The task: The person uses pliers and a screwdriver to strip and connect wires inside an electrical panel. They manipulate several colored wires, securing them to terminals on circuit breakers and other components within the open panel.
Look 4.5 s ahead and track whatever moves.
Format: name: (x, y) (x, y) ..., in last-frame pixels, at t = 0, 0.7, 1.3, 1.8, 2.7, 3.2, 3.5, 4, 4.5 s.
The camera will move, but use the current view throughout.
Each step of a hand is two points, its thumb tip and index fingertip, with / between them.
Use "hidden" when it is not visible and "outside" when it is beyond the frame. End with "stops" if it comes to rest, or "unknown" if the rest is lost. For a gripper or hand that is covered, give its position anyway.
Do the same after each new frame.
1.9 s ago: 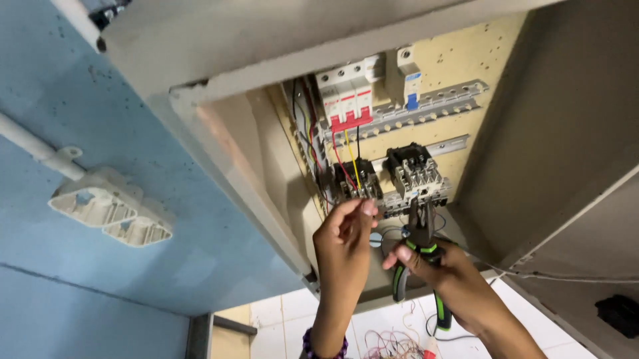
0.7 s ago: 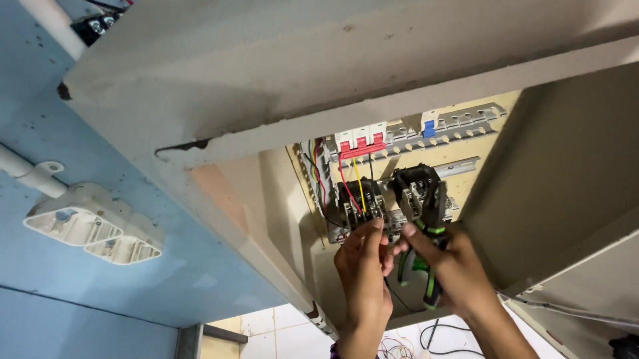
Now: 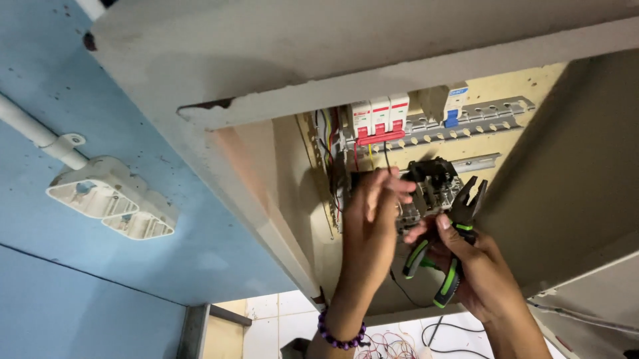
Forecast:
green and black pliers: (451, 237) (392, 286) (386, 290) stops
green and black screwdriver: (464, 257) (464, 257) (425, 258) (527, 294) (512, 240) (481, 255) (472, 246) (443, 246) (453, 248)
left hand: (395, 184)/(406, 180) (386, 176)/(393, 173) (380, 176)/(392, 176) (375, 176)/(389, 179) (376, 176)/(390, 176) (384, 187)/(391, 178) (382, 180)/(394, 179) (382, 181)/(399, 189) (378, 181)/(393, 180)
right hand: (442, 220)/(418, 230) (404, 300)/(394, 291) (423, 284)/(433, 241) (564, 315)/(560, 285) (542, 267)/(576, 270) (472, 305)/(523, 317) (458, 308)/(538, 292) (471, 325)/(435, 295) (443, 318)/(471, 299)

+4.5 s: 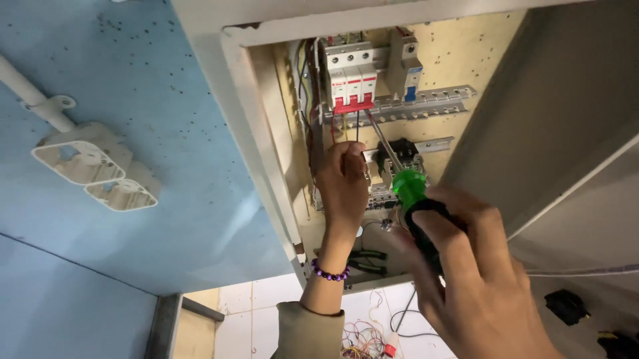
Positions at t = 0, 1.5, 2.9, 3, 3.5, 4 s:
green and black screwdriver: (409, 187) (504, 317) outside outside outside (468, 345)
short black wire: (357, 138) (357, 297) outside outside (433, 345) (412, 329)
left hand: (351, 149)/(364, 149) (356, 290)/(367, 296) (433, 329)/(434, 321) (436, 324)/(438, 318) (421, 304)/(428, 309) (390, 277)/(393, 278)
right hand: (400, 236)/(420, 213) (569, 339)/(626, 311) outside outside outside (444, 358)/outside

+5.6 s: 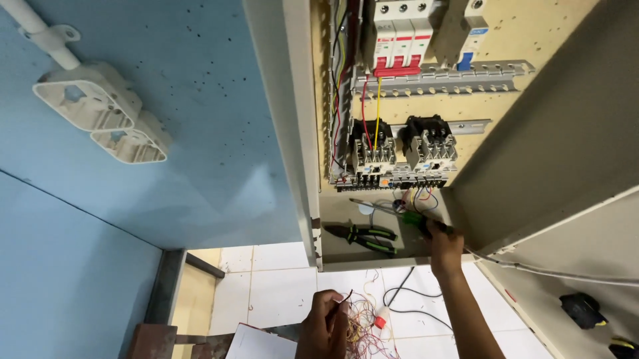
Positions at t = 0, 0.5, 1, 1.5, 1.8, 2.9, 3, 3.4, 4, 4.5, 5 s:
green and black pliers: (358, 234) (357, 234) (398, 255) (416, 317) (418, 322) (485, 338) (491, 342) (492, 355) (489, 351) (500, 358) outside
short black wire: (345, 298) (360, 279) (373, 266) (391, 258) (398, 265) (477, 277) (481, 282) (489, 295) (482, 298) (476, 301) (486, 306)
left hand: (344, 305)/(344, 304) (356, 283)/(358, 283) (370, 270)/(371, 272) (387, 263)/(388, 262) (398, 269)/(399, 270) (460, 274)/(477, 281) (467, 278)/(480, 286) (475, 292)/(489, 297) (488, 307)/(485, 305) (480, 312)/(474, 324) (490, 315)/(487, 330)
right hand: (429, 220)/(434, 213) (354, 244)/(367, 226) (406, 262)/(404, 266) (415, 343)/outside (411, 339)/outside (483, 358)/outside outside outside outside/(464, 358) outside outside

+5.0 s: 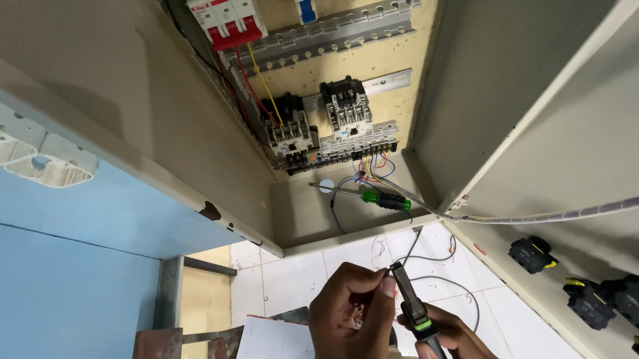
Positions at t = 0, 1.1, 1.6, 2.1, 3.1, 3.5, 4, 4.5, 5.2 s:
green and black pliers: (422, 325) (430, 324) (435, 329) (437, 322) (437, 322) (440, 322) (440, 322) (409, 314) (433, 255)
short black wire: (385, 273) (395, 269) (402, 269) (404, 267) (406, 263) (408, 263) (404, 269) (374, 270) (354, 282)
left hand: (388, 282)/(385, 298) (389, 282)/(393, 296) (392, 276)/(402, 269) (399, 271)/(400, 267) (403, 270)/(404, 265) (402, 269)/(406, 264) (392, 282)/(397, 291) (374, 282)/(376, 301) (329, 313)/(341, 325)
right hand: (421, 351)/(412, 355) (431, 341)/(415, 323) (420, 328)/(412, 312) (438, 342)/(438, 351) (439, 342)/(439, 357) (442, 342)/(429, 325) (448, 339)/(424, 320) (401, 320)/(402, 314) (420, 269)/(415, 289)

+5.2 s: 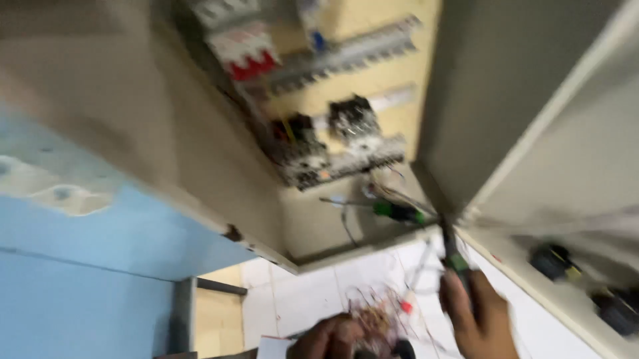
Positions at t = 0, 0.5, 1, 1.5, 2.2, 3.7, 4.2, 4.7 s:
green and black pliers: (457, 265) (437, 344) (435, 357) (440, 356) (441, 351) (430, 279) (434, 287) (428, 311)
short black wire: (383, 296) (369, 305) (394, 307) (407, 307) (412, 306) hidden hidden hidden
left hand: (357, 327)/(368, 339) (362, 316)/(380, 328) (391, 316)/(401, 316) (401, 314)/(405, 304) (409, 308)/(409, 298) unknown
right hand: (445, 280)/(441, 301) (452, 347)/(403, 331) outside/(404, 341) outside/(418, 356) outside/(435, 339) (432, 268)/(427, 289) (429, 301)/(411, 314) (443, 323)/(410, 322)

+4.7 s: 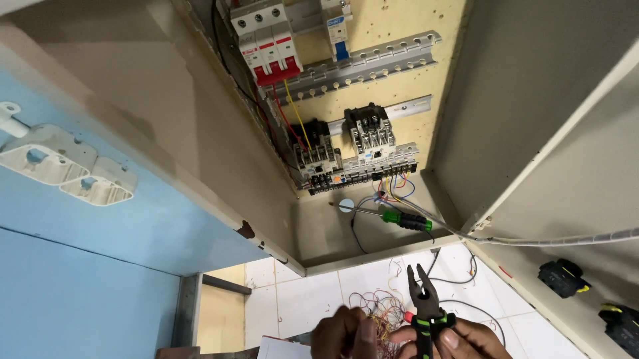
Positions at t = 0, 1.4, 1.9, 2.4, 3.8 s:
green and black pliers: (428, 319) (351, 241) stops
short black wire: hidden (329, 272) (334, 268) (337, 307) (324, 265)
left hand: (368, 320)/(367, 350) (318, 277)/(323, 297) (335, 270)/(317, 290) (337, 304)/(336, 313) (319, 264)/(328, 267)
right hand: (442, 330)/(409, 328) (338, 241)/(335, 233) (342, 262)/(336, 266) (330, 300)/(338, 306) (404, 228)/(406, 205)

